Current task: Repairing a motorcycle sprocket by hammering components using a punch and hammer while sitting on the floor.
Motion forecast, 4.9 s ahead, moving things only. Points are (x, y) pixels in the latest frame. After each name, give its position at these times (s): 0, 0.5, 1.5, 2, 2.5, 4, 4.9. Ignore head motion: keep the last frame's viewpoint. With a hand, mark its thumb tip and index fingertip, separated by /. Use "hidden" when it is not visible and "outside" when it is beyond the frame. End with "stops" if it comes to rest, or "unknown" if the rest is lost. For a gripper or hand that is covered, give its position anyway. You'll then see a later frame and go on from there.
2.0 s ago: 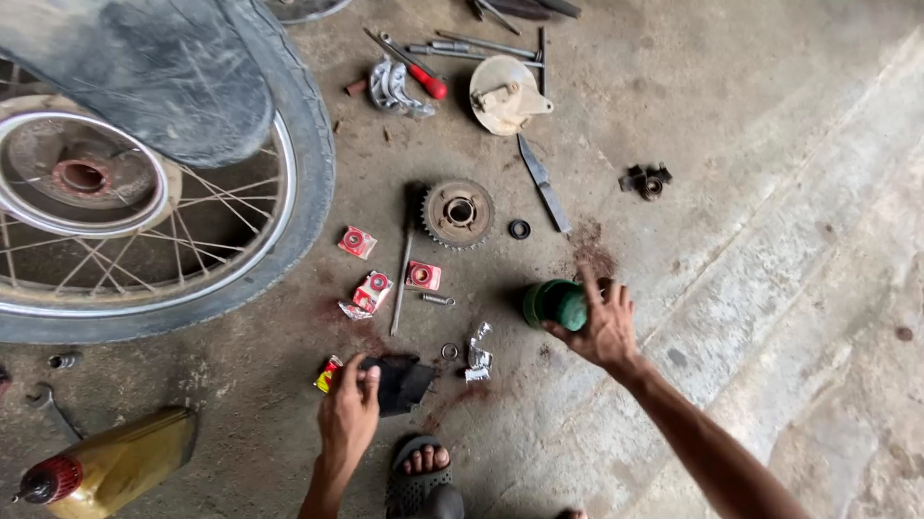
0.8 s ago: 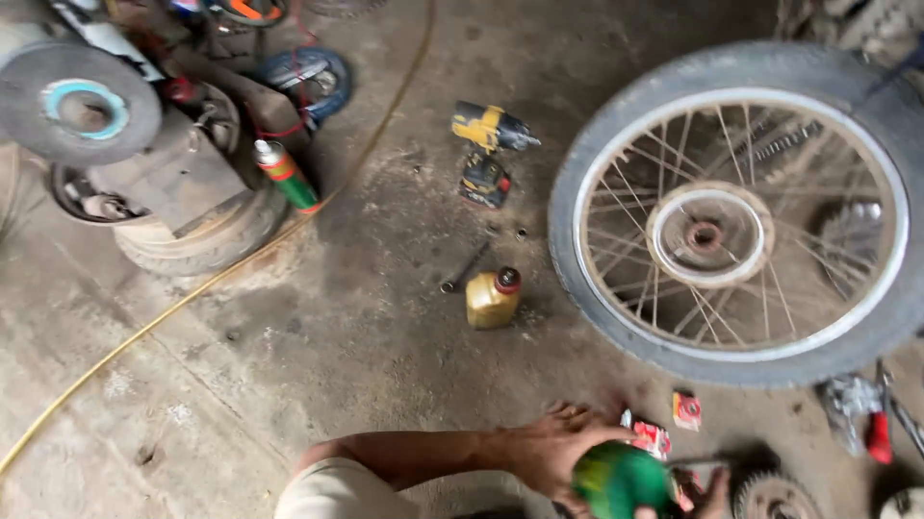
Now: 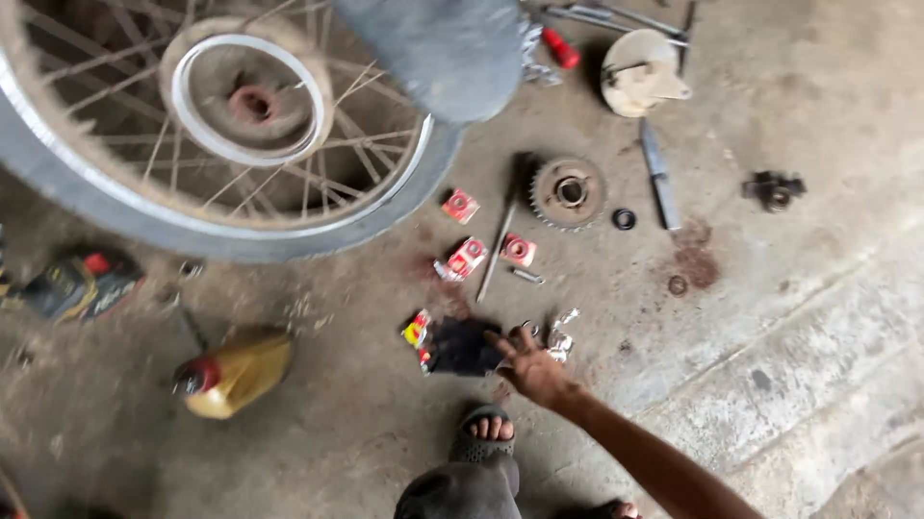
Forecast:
black rag: (462, 346) (465, 354) hidden hidden hidden hidden (474, 318)
small hammer with dark handle: outside outside outside outside outside (642, 14) outside
left hand: (189, 483)/(210, 468) (456, 354)/(454, 361) (603, 37)/(593, 32) outside outside outside (367, 424)/(345, 422)
right hand: (528, 369)/(485, 368) (464, 351)/(461, 356) (764, 76)/(760, 57) outside outside (665, 15)/outside outside

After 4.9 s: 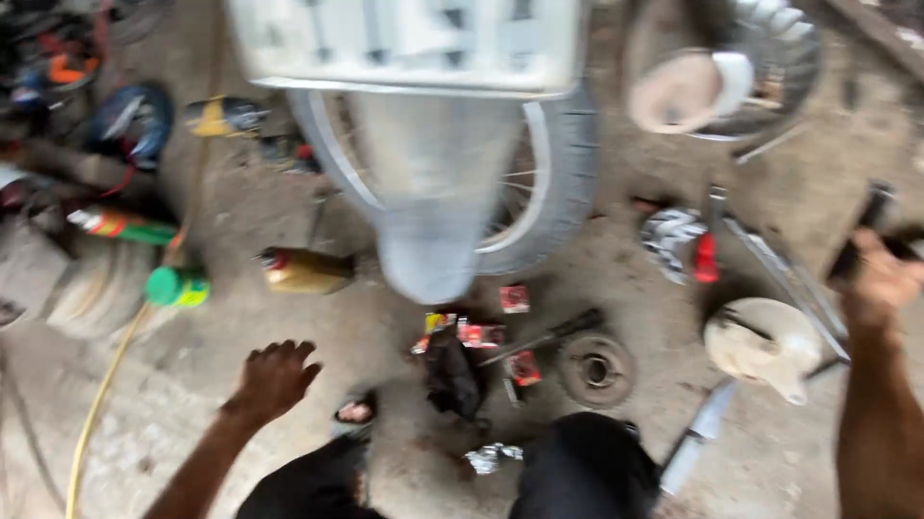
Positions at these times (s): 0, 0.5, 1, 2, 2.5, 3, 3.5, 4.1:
black rag: (452, 375) (452, 375) (452, 375) (461, 400) (466, 450) (469, 495) (488, 467) (598, 366)
yellow oil bottle with red cap: (306, 270) (287, 272) (221, 235) (229, 255) stops
small hammer with dark handle: (862, 238) (758, 402) outside (576, 505) (567, 511) stops
left hand: (316, 367)/(308, 352) (303, 297)/(278, 266) (236, 250)/(209, 246) (456, 398)/(463, 388) (467, 448)/(465, 440) (477, 472)/(492, 464) (493, 452)/(492, 444) (525, 351)/(530, 347)

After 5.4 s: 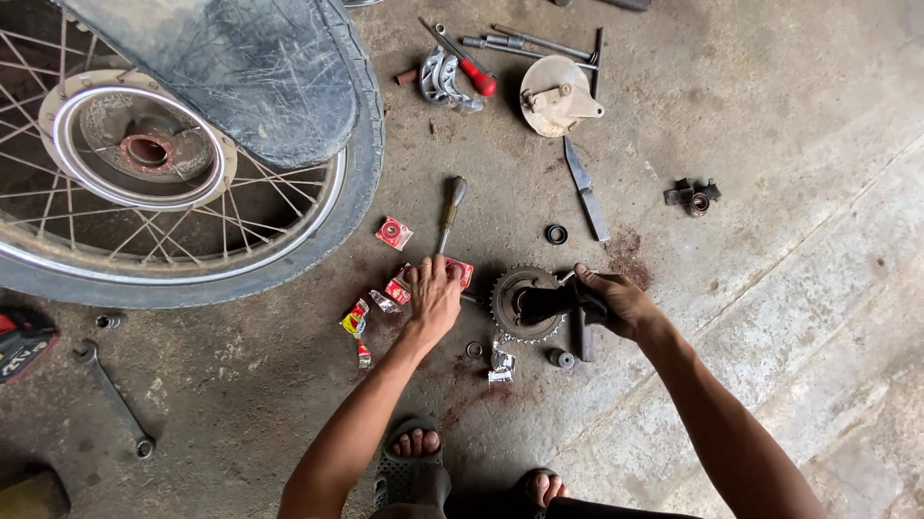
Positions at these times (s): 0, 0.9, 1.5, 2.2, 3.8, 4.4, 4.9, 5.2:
black rag: (554, 303) (460, 343) (452, 360) (490, 358) (363, 378) (370, 407) stops
yellow oil bottle with red cap: (32, 495) (32, 495) (32, 495) (32, 495) outside (39, 492) (395, 347) (436, 347)
red-sealed ball bearing: (453, 272) (450, 352) (449, 360) (447, 280) hidden (455, 273) stops
left hand: (455, 285)/(453, 277) (454, 356)/(458, 349) (457, 372)/(456, 363) (452, 296)/(447, 284) outside (139, 447)/(53, 451) (379, 380)/(366, 330) (407, 372)/(410, 324)
right hand: (571, 263)/(572, 284) (459, 318)/(456, 343) (444, 336)/(444, 354) (483, 348)/(481, 346) (380, 411)/(361, 384) (577, 313)/(568, 325) (580, 303)/(516, 324) (578, 322)/(522, 340)

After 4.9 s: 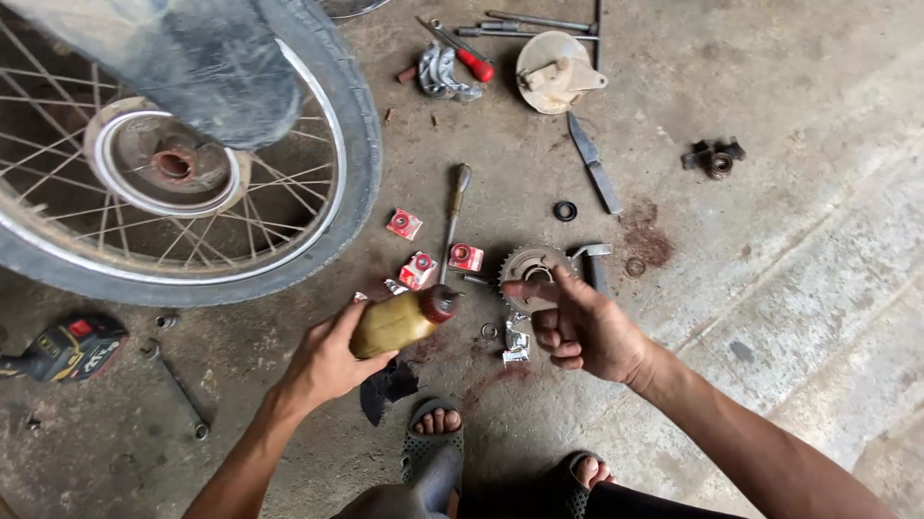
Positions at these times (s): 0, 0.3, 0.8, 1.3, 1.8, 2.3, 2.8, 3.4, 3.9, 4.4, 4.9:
yellow oil bottle with red cap: (397, 321) (441, 319) (414, 327) (409, 327) (418, 312) (334, 334) (282, 356) (362, 329) (340, 350) (340, 354) (251, 362)
left hand: (388, 355)/(371, 308) (413, 347)/(412, 301) (403, 360)/(406, 316) (395, 360)/(406, 315) (422, 347)/(392, 310) (346, 356)/(311, 338) (299, 366)/(258, 355) (355, 360)/(343, 318) (336, 368)/(343, 326) (324, 371)/(335, 330) (261, 375)/(219, 370)
right hand: (562, 263)/(508, 292) (565, 284)/(517, 308) (543, 290)/(507, 319) (535, 293)/(504, 324) (563, 259)/(548, 282) (531, 304)/(527, 281) (571, 276)/(537, 278) (478, 280)/(443, 299) (463, 305)/(443, 330) (459, 314)/(440, 337) (567, 278)/(563, 289)

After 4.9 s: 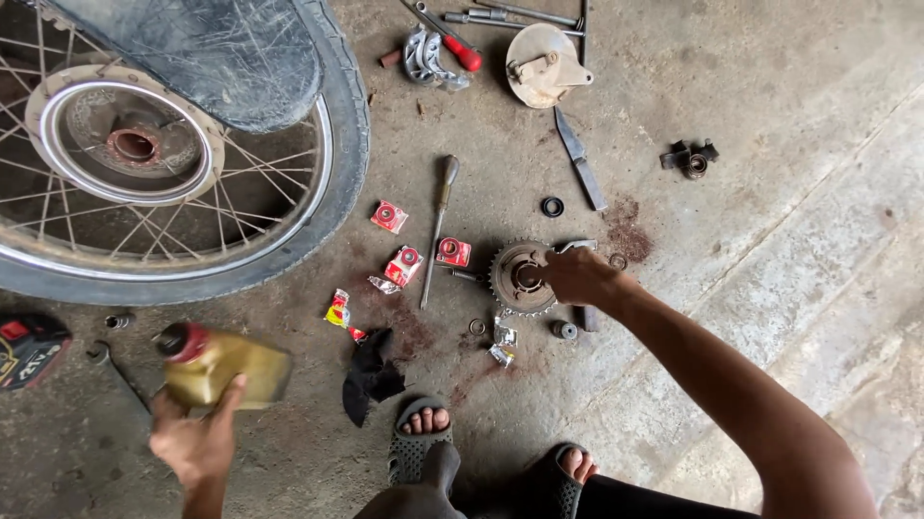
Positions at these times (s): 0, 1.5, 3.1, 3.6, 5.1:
black rag: (371, 376) (371, 376) (376, 407) (385, 379) (373, 369)
yellow oil bottle with red cap: (224, 366) (207, 405) stops
small hammer with dark handle: (589, 296) (589, 296) (589, 296) (589, 296) (463, 319)
red-sealed ball bearing: (449, 249) (449, 249) (534, 275) stops
left hand: (235, 380)/(186, 376) (303, 424)/(312, 424) (522, 277)/(520, 282) (528, 277)/(523, 282) (375, 404)/(346, 378)
right hand: (554, 274)/(550, 284) (508, 266)/(515, 273) (368, 409)/(378, 415) (500, 374)/(471, 380) (472, 325)/(437, 334)

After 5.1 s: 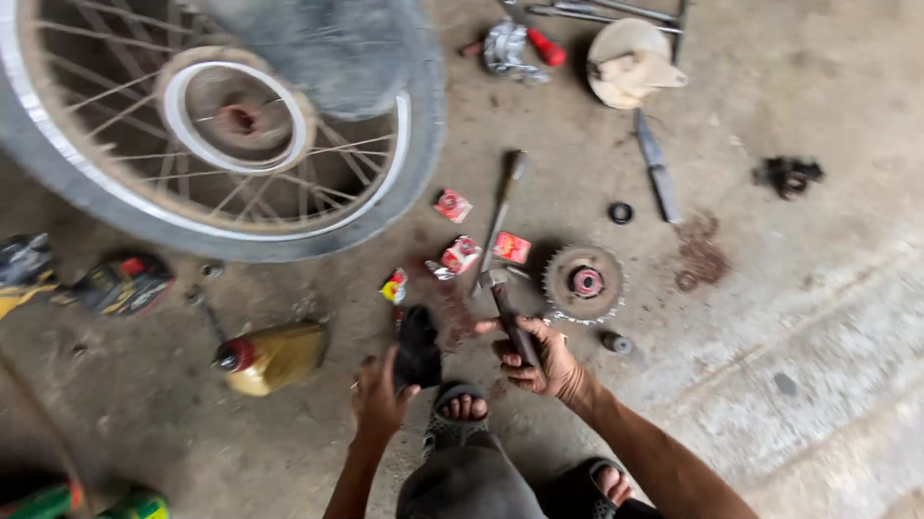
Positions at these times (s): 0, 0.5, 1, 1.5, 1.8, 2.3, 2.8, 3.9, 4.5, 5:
black rag: (417, 350) (420, 309) (392, 315) (407, 322) (455, 349) (396, 340) stops
small hammer with dark handle: (510, 317) (445, 352) (447, 337) (434, 347) (443, 336) (447, 350) (633, 323) (616, 325) (627, 301) (601, 308)
left hand: (414, 384)/(391, 354) (425, 338)/(420, 326) (405, 334)/(389, 331) (400, 317)/(418, 322) (441, 348)/(453, 358) (381, 322)/(371, 326) (580, 289)/(587, 265) (578, 277)/(595, 269) (583, 292)/(599, 238) (565, 273)/(569, 230)
right hand: (518, 324)/(482, 327) (445, 342)/(441, 378) (442, 358)/(450, 366) (433, 369)/(443, 365) (446, 373)/(442, 354) (452, 380)/(455, 372) (626, 352)/(645, 310) (607, 355)/(621, 319) (609, 328)/(627, 284) (589, 329)/(594, 284)

